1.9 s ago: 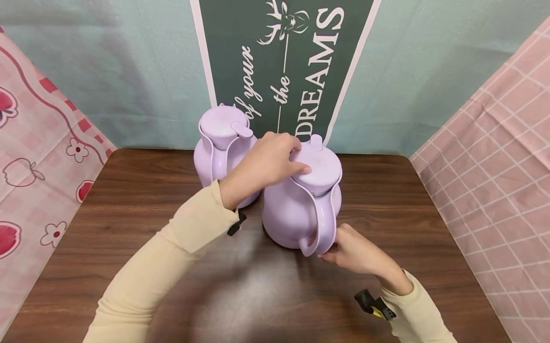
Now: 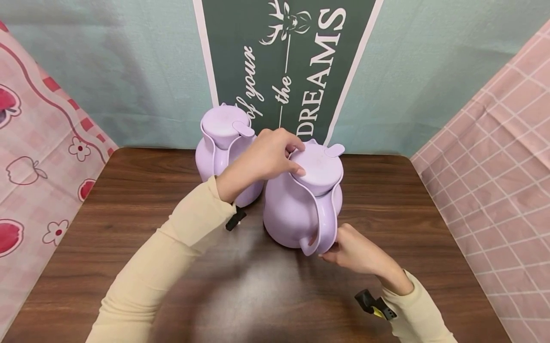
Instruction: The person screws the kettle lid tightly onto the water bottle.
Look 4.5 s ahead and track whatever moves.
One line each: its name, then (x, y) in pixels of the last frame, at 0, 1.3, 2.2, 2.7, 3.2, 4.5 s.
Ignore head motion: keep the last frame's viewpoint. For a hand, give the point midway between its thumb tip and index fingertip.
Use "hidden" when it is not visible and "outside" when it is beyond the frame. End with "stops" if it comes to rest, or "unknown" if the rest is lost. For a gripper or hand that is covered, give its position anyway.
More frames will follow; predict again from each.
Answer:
left hand: (310, 162) (300, 165) (304, 171) (303, 170) (312, 175) (312, 175)

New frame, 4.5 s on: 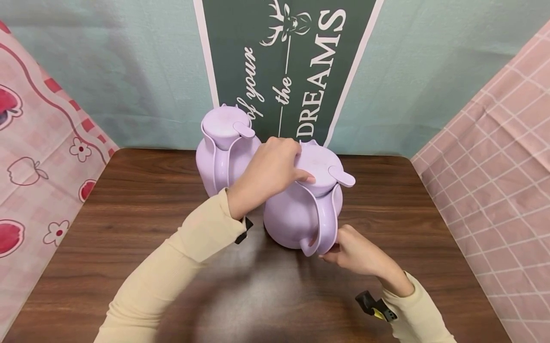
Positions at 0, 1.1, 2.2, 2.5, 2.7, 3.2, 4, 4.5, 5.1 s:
left hand: (312, 175) (310, 175) (275, 175) (270, 191) (273, 207) (276, 225) (280, 224) (280, 225) (280, 219)

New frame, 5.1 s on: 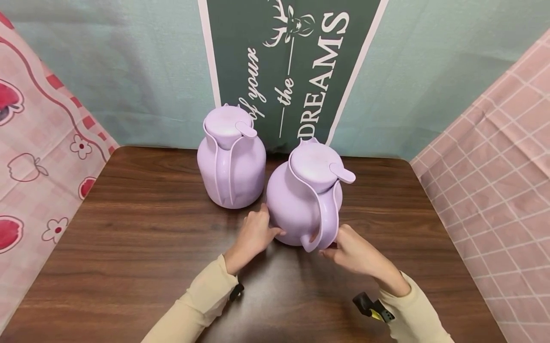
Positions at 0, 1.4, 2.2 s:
lilac kettle lid with lever: (316, 162) (312, 137) (310, 124)
lilac thermos kettle with handle: (302, 200) (301, 176) (299, 165)
left hand: (281, 219) (281, 197) (281, 188)
right hand: (326, 252) (319, 216) (315, 200)

